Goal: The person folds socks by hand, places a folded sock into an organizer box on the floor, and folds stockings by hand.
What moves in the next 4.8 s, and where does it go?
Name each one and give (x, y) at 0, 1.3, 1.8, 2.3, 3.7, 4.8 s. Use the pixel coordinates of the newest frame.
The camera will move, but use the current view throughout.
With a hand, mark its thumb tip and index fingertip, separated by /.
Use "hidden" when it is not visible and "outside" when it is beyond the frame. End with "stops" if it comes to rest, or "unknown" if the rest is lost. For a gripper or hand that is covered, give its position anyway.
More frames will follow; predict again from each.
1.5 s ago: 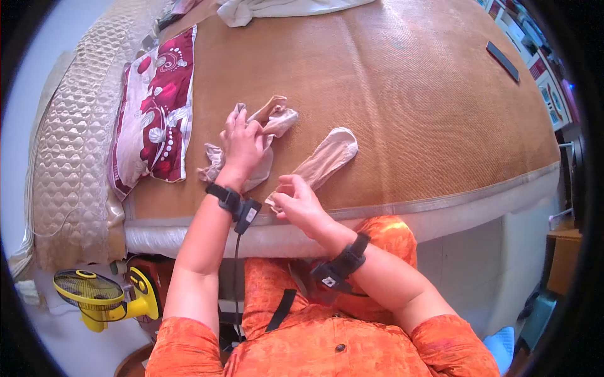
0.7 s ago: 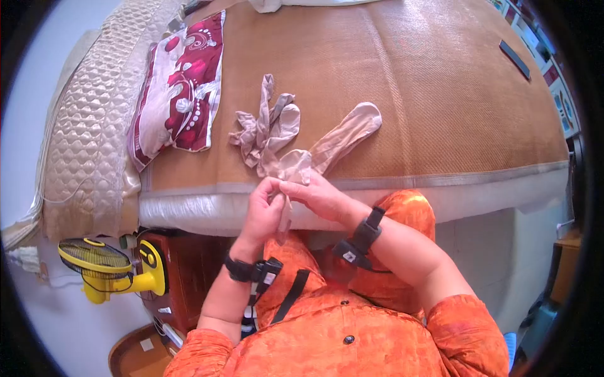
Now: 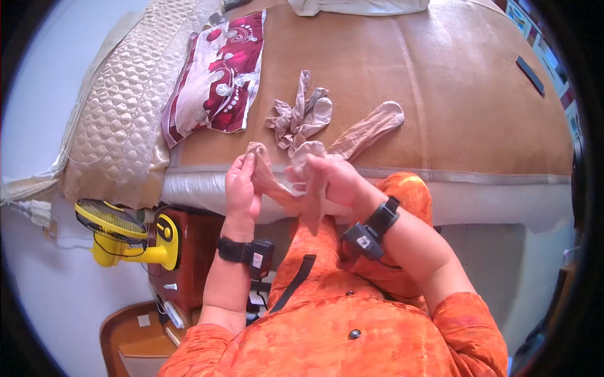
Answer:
pair of sheer beige socks: (291, 193) (333, 169) (317, 165) (307, 168) (317, 173) (275, 163)
left hand: (250, 156)/(254, 152) (313, 178)/(309, 173) (296, 147)/(304, 142) (282, 138)/(295, 137) (306, 157)/(305, 160) (230, 146)/(233, 145)
right hand: (308, 156)/(300, 164) (328, 155)/(327, 151) (322, 162)/(321, 161) (318, 173)/(318, 171) (320, 161)/(312, 166) (317, 182)/(304, 167)

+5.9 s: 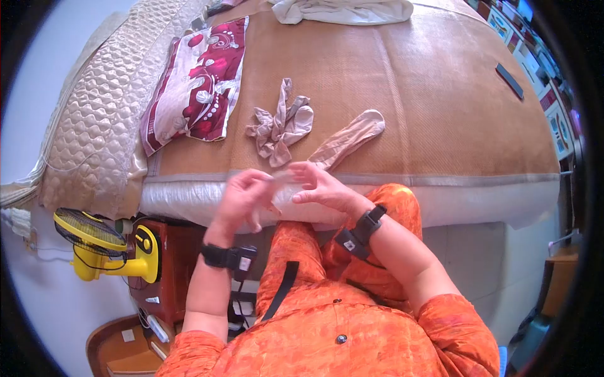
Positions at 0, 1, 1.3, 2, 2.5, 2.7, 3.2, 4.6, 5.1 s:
pair of sheer beige socks: (268, 194) (320, 173) (320, 165) (320, 170) (324, 168) (299, 188) (309, 173) (298, 184) (304, 186)
sheer beige sock: (295, 128) (309, 156) (298, 166) (290, 141) stops
left hand: (266, 181)/(269, 180) (305, 160)/(305, 160) (320, 192)/(323, 186) (298, 160)/(305, 155) (313, 170)/(314, 170) (280, 161)/(280, 160) (307, 164)/(307, 157) (279, 159)/(275, 153) (286, 158)/(287, 153)
right hand: (294, 195)/(290, 172) (330, 143)/(321, 153) (314, 169)/(309, 165) (332, 158)/(319, 153) (320, 159)/(314, 159) (335, 143)/(329, 146) (321, 156)/(308, 164) (310, 164)/(305, 173) (318, 155)/(310, 166)

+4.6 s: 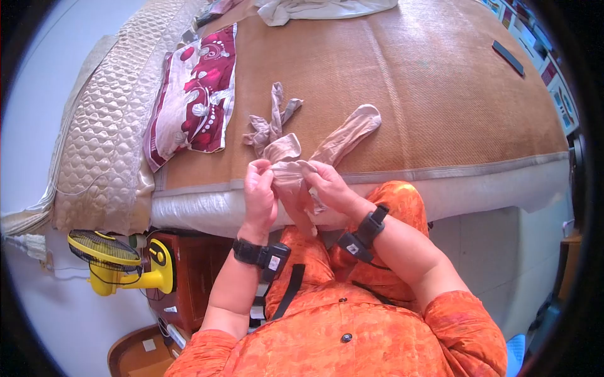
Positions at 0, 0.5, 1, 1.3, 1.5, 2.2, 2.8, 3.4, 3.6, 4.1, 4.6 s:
pair of sheer beige socks: (293, 191) (298, 193) (297, 184) (301, 180) (302, 182) (306, 184) (306, 195) (299, 193) (299, 197) (304, 195) (303, 181)
left hand: (271, 168)/(268, 162) (276, 167)/(278, 161) (293, 171)/(290, 168) (299, 176)/(290, 174) (306, 198)/(306, 189) (300, 223)/(298, 217) (298, 185)/(290, 183) (302, 194)/(299, 175) (301, 203)/(306, 192) (304, 212)/(309, 205) (275, 202)/(282, 195)
right hand: (304, 169)/(299, 179) (310, 160)/(305, 171) (309, 158)/(294, 165) (307, 162)/(297, 167) (310, 160)/(301, 164) (324, 147)/(313, 151) (303, 169)/(299, 182) (301, 167)/(291, 177) (309, 164)/(299, 169) (310, 162)/(302, 160) (329, 148)/(324, 145)

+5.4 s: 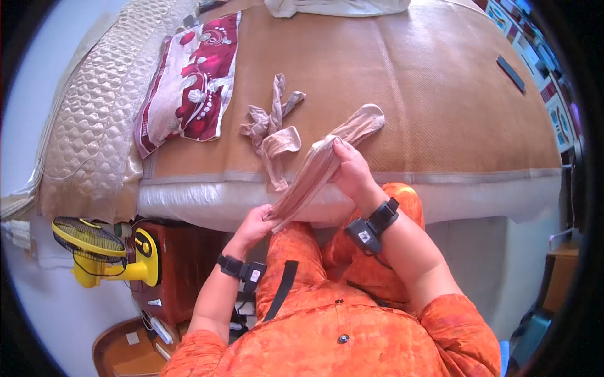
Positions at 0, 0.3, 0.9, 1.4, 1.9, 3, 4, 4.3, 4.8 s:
pair of sheer beige socks: (307, 180) (304, 187) (305, 191) (301, 192) (275, 190) (261, 190) (295, 206) (295, 197) (294, 196)
left hand: (282, 219)/(284, 211) (290, 184)/(282, 167) (285, 177)/(287, 178) (297, 185)/(295, 178) (250, 177)/(250, 174) (222, 188)/(219, 186) (280, 198)/(284, 192) (283, 197)/(272, 174) (275, 199)/(281, 183)
right hand: (335, 136)/(325, 138) (311, 157)/(303, 160) (312, 164)/(300, 164) (298, 180)/(296, 180) (295, 220)/(287, 216) (293, 192)/(283, 187) (298, 188)/(286, 189) (294, 190)/(285, 188) (294, 198)/(290, 204)

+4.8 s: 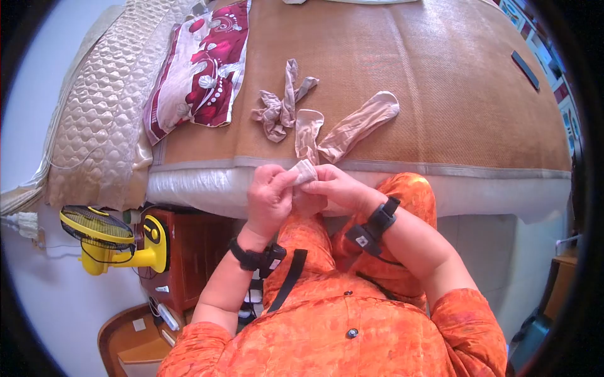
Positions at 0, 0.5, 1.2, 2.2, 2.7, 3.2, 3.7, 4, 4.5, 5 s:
pair of sheer beige socks: (305, 184) (303, 184) (307, 179) (298, 183) (296, 182) (295, 173) (299, 162) (300, 163) (306, 171) (302, 174)
left hand: (285, 187)/(291, 170) (295, 187)/(299, 176) (293, 188)/(298, 173) (283, 177)/(297, 174) (283, 174)/(290, 166) (286, 170)/(285, 168) (277, 169)/(277, 164) (283, 173)/(281, 171) (305, 165)/(303, 168) (297, 170)/(291, 173)
right hand: (305, 186)/(300, 192) (303, 184)/(294, 186) (313, 193)/(294, 184) (302, 175)/(303, 167) (309, 164)/(315, 160) (306, 170)/(305, 179) (332, 146)/(326, 149) (329, 140)/(322, 145) (311, 166)/(308, 163) (317, 164)/(315, 156)

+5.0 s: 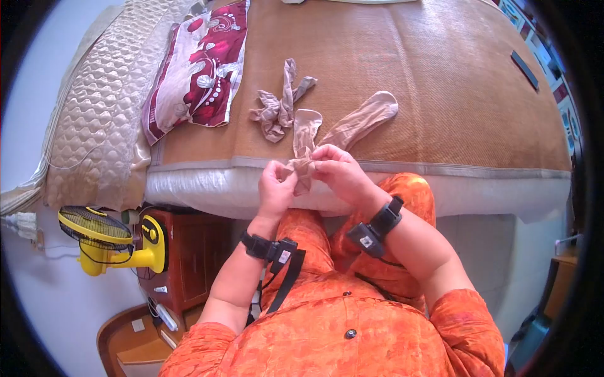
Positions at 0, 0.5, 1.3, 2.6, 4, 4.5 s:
pair of sheer beige socks: (301, 173) (292, 166) (311, 182) (308, 159) (315, 161) (300, 156)
left hand: (295, 170)/(290, 172) (281, 162)/(286, 154) (300, 177)/(315, 172) (302, 168)/(301, 168) (296, 158)/(295, 159) (301, 162)/(308, 157)
right hand: (316, 163)/(314, 156) (305, 171)/(310, 167) (310, 161)/(313, 164) (311, 165)/(313, 163) (317, 152)/(326, 151) (327, 144)/(319, 138)

